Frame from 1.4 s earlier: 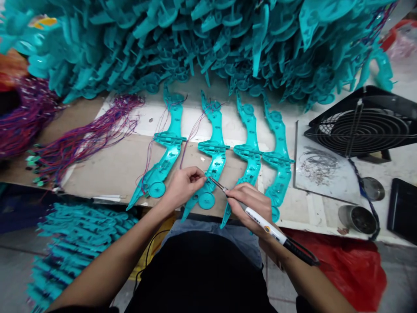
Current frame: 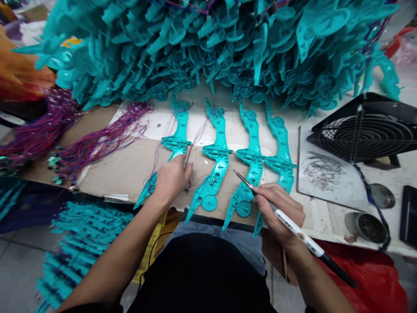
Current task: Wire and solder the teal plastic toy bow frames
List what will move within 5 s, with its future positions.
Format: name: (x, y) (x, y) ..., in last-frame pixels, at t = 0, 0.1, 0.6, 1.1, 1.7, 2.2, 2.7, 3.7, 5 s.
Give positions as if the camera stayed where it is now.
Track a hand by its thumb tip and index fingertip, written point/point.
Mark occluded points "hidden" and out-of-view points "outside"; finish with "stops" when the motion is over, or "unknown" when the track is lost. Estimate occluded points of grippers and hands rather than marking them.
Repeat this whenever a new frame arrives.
white soldering iron: (291, 227) (296, 230) (321, 249) (320, 237) (399, 249) outside outside hidden (351, 249)
teal toy bow frame: (218, 151) (218, 151) (218, 151) (220, 152) (176, 148) (182, 146) stops
thin red and blue wires: (197, 137) (198, 137) (204, 144) (214, 139) hidden hidden hidden hidden hidden
thin red and blue wires: hidden hidden hidden hidden hidden hidden outside hidden (254, 192)
left hand: (191, 165)/(187, 160) (188, 165)/(182, 163) (199, 171)/(197, 175) (222, 181)/(216, 160) (174, 172)/(170, 153) (274, 3)/(266, 20) outside/(293, 1) unknown
right hand: (257, 196)/(250, 192) (262, 196)/(254, 193) (281, 206)/(273, 203) (286, 201)/(283, 197) (359, 201)/(353, 183) outside outside unknown

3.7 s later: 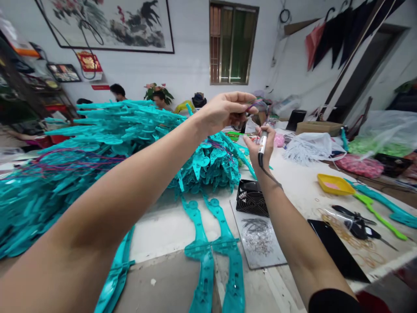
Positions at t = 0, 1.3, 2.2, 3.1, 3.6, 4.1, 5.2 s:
white soldering iron: (263, 142) outside (192, 240) (228, 307) outside outside outside
thin red and blue wires: (258, 117) (149, 307) (175, 264) (185, 255) (184, 254) (184, 254) (185, 250)
left hand: (245, 107)/(254, 99) outside/(145, 305) (179, 283)/(179, 294) (186, 291)/(187, 294) stops
right hand: (246, 135)/(260, 126) (173, 311)/(176, 293) (182, 233)/(177, 236) (203, 293)/(199, 273) outside outside (202, 305)/(196, 285)

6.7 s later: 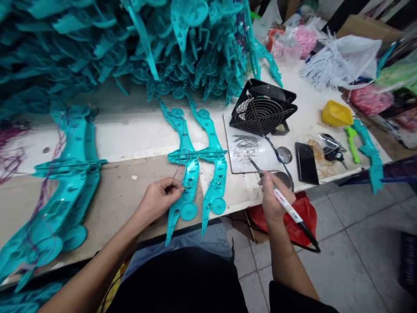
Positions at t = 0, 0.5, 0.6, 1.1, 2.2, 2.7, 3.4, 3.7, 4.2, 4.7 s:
white soldering iron: (283, 201) (284, 189) (284, 190) (202, 195) (240, 213) (240, 216) (238, 216) (239, 215) (245, 213) (248, 213)
thin red and blue wires: (182, 156) (182, 157) (180, 156) (178, 152) (185, 146) stops
left hand: (182, 189)/(182, 191) (182, 189)/(182, 191) (182, 189)/(183, 191) (179, 185)/(182, 187) (185, 177)/(186, 180) stops
right hand: (265, 176)/(260, 171) (268, 167)/(263, 164) (269, 167)/(264, 163) (182, 182)/(176, 169) (214, 190)/(206, 188) (213, 193)/(205, 190) (212, 194)/(205, 192) (213, 193)/(206, 190) (220, 190)/(213, 184) (223, 191)/(217, 185)

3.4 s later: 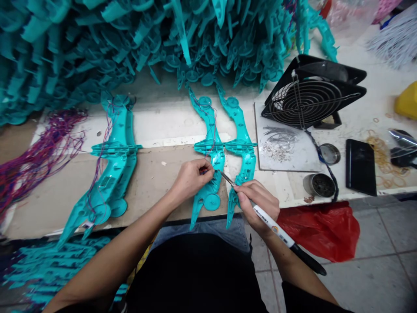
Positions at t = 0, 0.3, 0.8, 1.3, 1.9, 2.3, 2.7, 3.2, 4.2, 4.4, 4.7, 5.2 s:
white soldering iron: (270, 223) (271, 221) (280, 221) (283, 222) (260, 187) (254, 183) (242, 185) (260, 191) (256, 181) (257, 186) (264, 190) (404, 259)
teal toy bow frame: (210, 147) (210, 147) (210, 147) (210, 147) (204, 149) (117, 146) (109, 139) (121, 144) stops
thin red and blue wires: (214, 139) (214, 139) (214, 139) (216, 139) (202, 142) (99, 136) hidden hidden hidden hidden hidden hidden
left hand: (212, 171)/(213, 174) (212, 171)/(213, 174) (212, 171)/(213, 174) (212, 172)/(213, 175) (206, 196)/(199, 162) (122, 211)/(110, 172) (98, 188)/(89, 153) outside unknown
right hand: (241, 193)/(233, 189) (241, 192)/(234, 187) (249, 190)/(243, 183) (253, 192)/(247, 184) (242, 170)/(249, 154) (236, 168)/(243, 151) (226, 172)/(229, 157) (249, 171)/(251, 157) (247, 175)/(248, 161) (247, 176)/(249, 161) (254, 178)/(255, 162) (386, 221)/(404, 190)

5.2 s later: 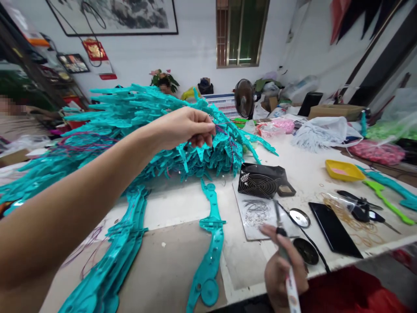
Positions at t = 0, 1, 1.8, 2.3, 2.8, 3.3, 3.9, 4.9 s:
white soldering iron: (289, 276) (203, 204) (218, 243) (217, 258) (244, 306) (239, 312) (239, 291) (221, 262)
thin red and blue wires: (227, 143) (182, 215) (186, 222) (188, 225) (189, 226) (189, 225) stops
left hand: (218, 127)/(212, 132) (180, 242)/(181, 249) (196, 240)/(195, 246) (199, 249)/(198, 253) (197, 256)/(197, 258) (198, 255)/(197, 258) (198, 255)/(197, 259) (201, 247)/(200, 249)
right hand: (277, 253)/(275, 231) (196, 199)/(190, 196) (199, 236)/(198, 228) (202, 247)/(199, 238) (222, 282)/(214, 274) (219, 284)/(209, 276) (219, 273)/(215, 256) (205, 245)/(205, 232)

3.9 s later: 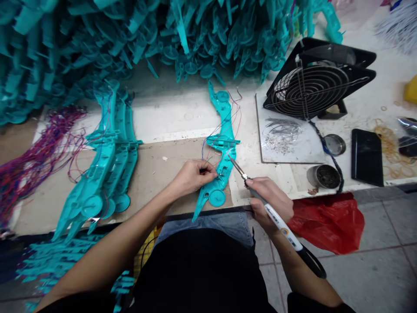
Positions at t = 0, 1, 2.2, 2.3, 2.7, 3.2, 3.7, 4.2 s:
white soldering iron: (279, 221) (247, 185) (280, 226) (283, 227) (282, 226) (281, 228) (285, 227) (288, 219)
thin red and blue wires: (206, 143) (206, 140) (211, 135) (211, 135) (211, 135) (211, 135) (211, 136) (219, 132)
left hand: (217, 174)/(215, 177) (221, 168)/(220, 169) (224, 166)/(222, 169) (224, 166)/(222, 169) (225, 166)/(222, 169) (225, 165)/(222, 169) (224, 167)/(222, 170) (227, 176)/(225, 159)
right hand: (247, 197)/(245, 182) (227, 167)/(228, 153) (252, 194)/(246, 191) (253, 194)/(247, 190) (252, 193)/(245, 189) (252, 194)/(246, 191) (257, 193)/(250, 188) (267, 193)/(260, 177)

